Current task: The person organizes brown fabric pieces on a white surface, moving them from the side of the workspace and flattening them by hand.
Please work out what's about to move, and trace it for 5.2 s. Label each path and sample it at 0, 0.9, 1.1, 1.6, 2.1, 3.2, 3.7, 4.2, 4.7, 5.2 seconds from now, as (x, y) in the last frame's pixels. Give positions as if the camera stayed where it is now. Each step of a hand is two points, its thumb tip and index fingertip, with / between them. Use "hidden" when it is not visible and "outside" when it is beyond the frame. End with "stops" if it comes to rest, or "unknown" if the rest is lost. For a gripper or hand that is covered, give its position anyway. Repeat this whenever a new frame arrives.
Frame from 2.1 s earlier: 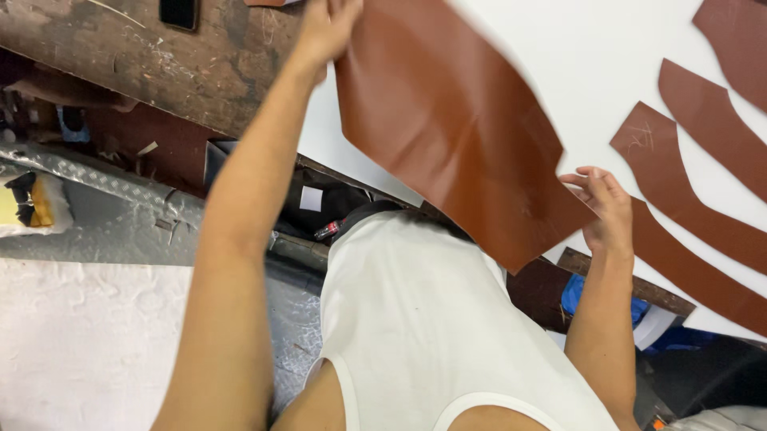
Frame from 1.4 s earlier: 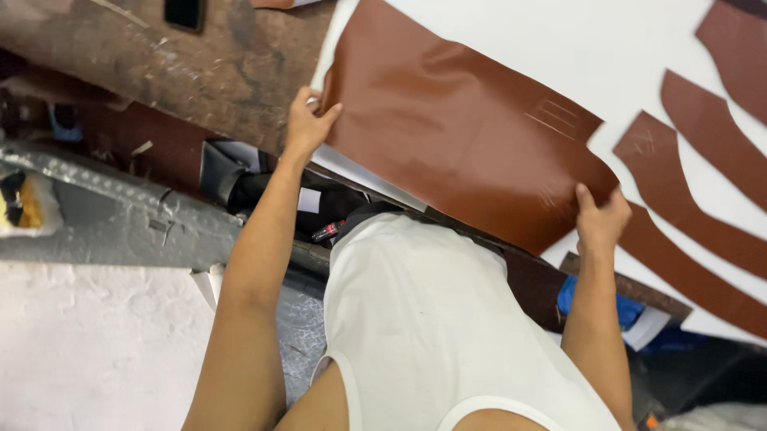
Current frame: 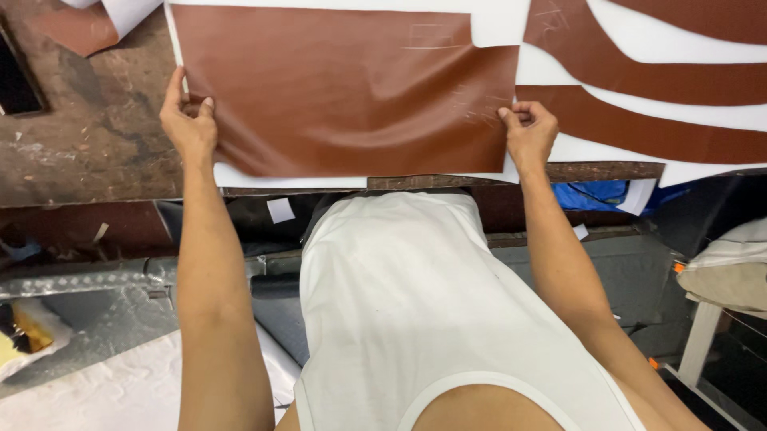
large rectangular brown leather panel: (348, 93) (354, 79) (350, 78) (346, 88) (354, 85) (351, 93) (300, 86) outside (332, 112) (343, 94)
left hand: (211, 103)/(183, 67) (217, 127)/(198, 120) (214, 140)/(197, 132) (213, 150)/(194, 134) (217, 149)/(196, 127) (247, 43)/(203, 12) (439, 111)/(445, 111) (327, 6)/outside (156, 111)/(120, 125) (207, 130)/(189, 105)
right hand: (503, 110)/(512, 109) (510, 130)/(517, 130) (510, 132)/(517, 131) (502, 142)/(509, 147) (501, 138)/(510, 145) (497, 144)/(508, 149) (449, 164)/(446, 156) (403, 184)/(429, 99) (521, 63)/(513, 60) (492, 114)/(494, 114)

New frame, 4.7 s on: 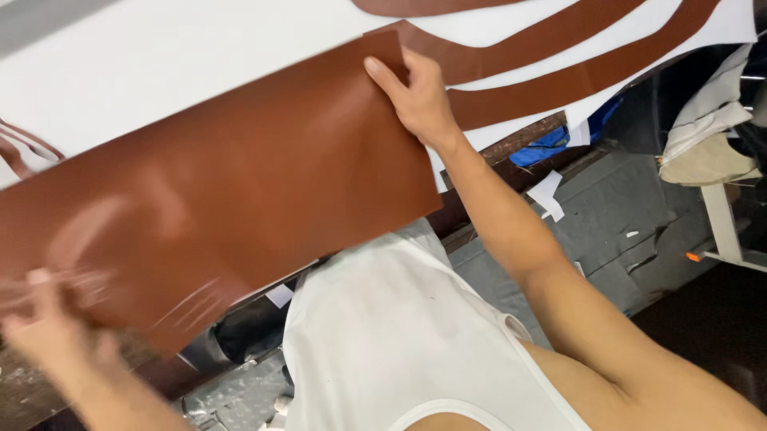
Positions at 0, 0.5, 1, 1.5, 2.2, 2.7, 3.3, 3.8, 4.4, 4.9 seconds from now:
large rectangular brown leather panel: (228, 198) (247, 162) (241, 156) (254, 140) (242, 145) (236, 145) (252, 148) (241, 150) (251, 169) (245, 187)
left hand: (74, 271)/(54, 294) (143, 252)/(115, 238) (130, 222)/(116, 215) (117, 208)/(103, 208) (121, 226)/(103, 221) (122, 214)/(107, 204) (123, 201)/(91, 198) (120, 198)/(76, 197) (150, 219)/(105, 219) (164, 235)/(115, 241)
right hand: (375, 73)/(371, 70) (396, 111)/(399, 110) (373, 85)/(379, 77) (386, 71)/(399, 72) (402, 113)/(411, 114) (394, 107)/(404, 109) (394, 112)/(405, 113) (391, 116)/(401, 116) (394, 138)/(405, 140) (386, 158)/(393, 159)

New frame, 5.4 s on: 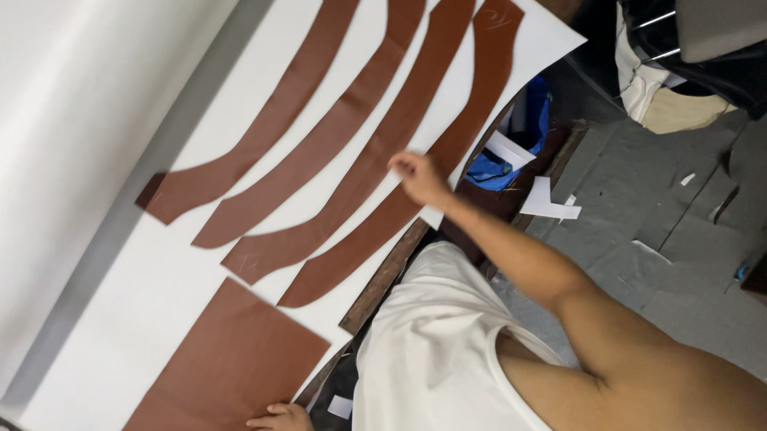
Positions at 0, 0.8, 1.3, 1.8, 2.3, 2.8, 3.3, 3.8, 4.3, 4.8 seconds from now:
large rectangular brown leather panel: (253, 358) (222, 388) (207, 401) (217, 343) (225, 316) (222, 323) (226, 295) (227, 293) (231, 313) (231, 316)
right hand: (392, 169)/(391, 165) (513, 12)/outside (502, 8)/(511, 1) unknown

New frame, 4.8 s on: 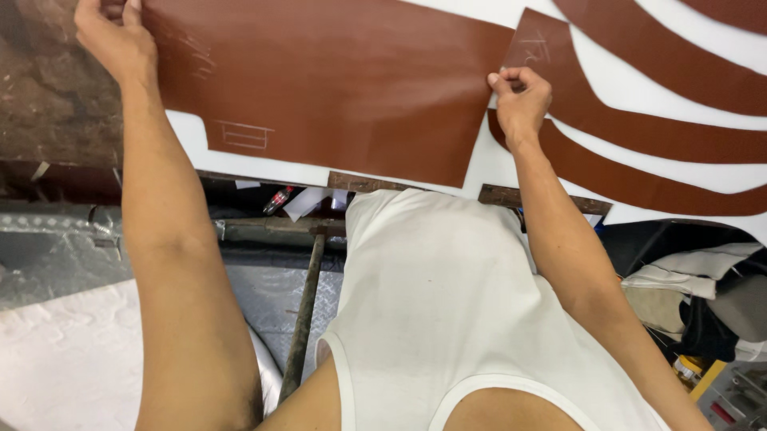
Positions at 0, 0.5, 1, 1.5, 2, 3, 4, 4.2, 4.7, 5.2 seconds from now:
large rectangular brown leather panel: (324, 81) (355, 96) (328, 89) (342, 94) (323, 104) stops
left hand: outside (274, 58)/(242, 28) (366, 137)/(359, 102) (389, 141)/(381, 102) (377, 139)/(356, 108) (291, 102)/(256, 80) outside outside outside outside
right hand: (494, 77)/(499, 80) (454, 128)/(481, 85) (429, 167)/(435, 124) (452, 174)/(461, 130) (561, 171)/(557, 157) (594, 130)/(589, 122) (421, 91)/(418, 80) (414, 90)/(411, 81) (406, 77)/(402, 66) (405, 72)/(401, 62)

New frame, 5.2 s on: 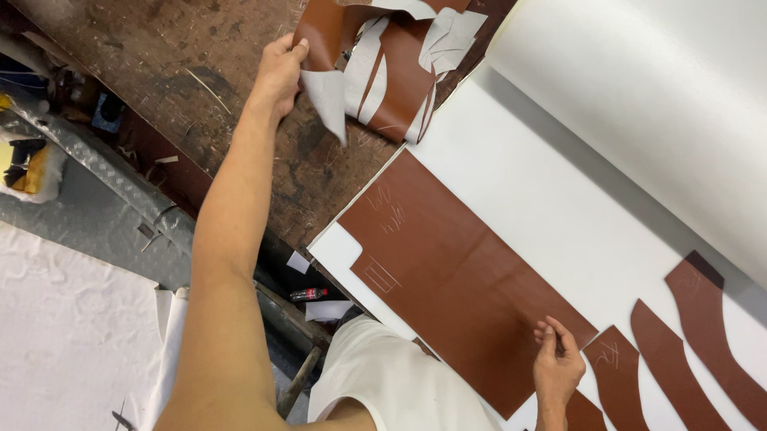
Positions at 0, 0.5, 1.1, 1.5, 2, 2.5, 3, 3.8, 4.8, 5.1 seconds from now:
brown leather piece with arch cutout: (324, 42) (490, 287) (532, 218) (555, 215) (564, 222) (564, 227) (565, 226) (553, 217) stops
pile of brown and white leather pieces: (401, 69) (415, 90) stops
left hand: (308, 46)/(317, 40) (486, 289)/(503, 271) (536, 206)/(562, 199) (482, 144)/(492, 137) (486, 169)/(486, 152) (493, 156)/(496, 150) (485, 153)/(486, 148) (460, 149)/(461, 144) (489, 150)/(489, 138) (490, 147)/(492, 141)
right hand: (549, 330)/(546, 320) (546, 261)/(483, 253) (550, 313)/(548, 298) (629, 288)/(638, 283) (625, 312)/(632, 310) (621, 326)/(624, 330) (626, 322)/(626, 328) (619, 324)/(621, 328) (625, 318)/(628, 321) (623, 315)/(624, 321)

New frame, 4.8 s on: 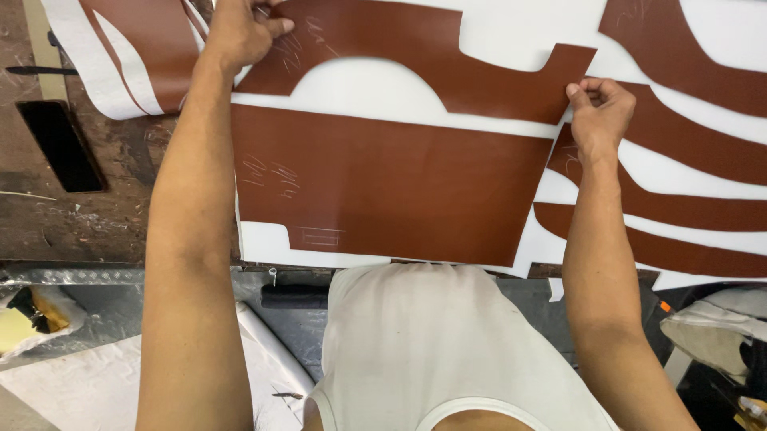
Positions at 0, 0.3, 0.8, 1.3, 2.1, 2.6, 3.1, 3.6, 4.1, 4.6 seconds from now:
brown leather piece with arch cutout: (419, 41) (421, 40) (420, 24) (418, 46) (361, 73) (388, 64) (381, 92) (383, 98) (393, 78) (392, 98)
left hand: (289, 27)/(274, 15) (287, 23)/(282, 16) (290, 15)/(274, 4) (273, 37)/(262, 29) (522, 109)/(553, 92) outside (235, 68)/(233, 61) (245, 69)/(236, 53) (245, 62)/(237, 54) (232, 50)/(229, 44)
right hand: (569, 87)/(573, 88) (567, 85)/(571, 90) (572, 69)/(575, 76) (570, 96)/(573, 99) (550, 139)/(610, 90) (514, 143)/(516, 135) (547, 98)/(555, 95) (541, 87)/(547, 90) (527, 91)/(533, 93) (528, 99)/(530, 107)

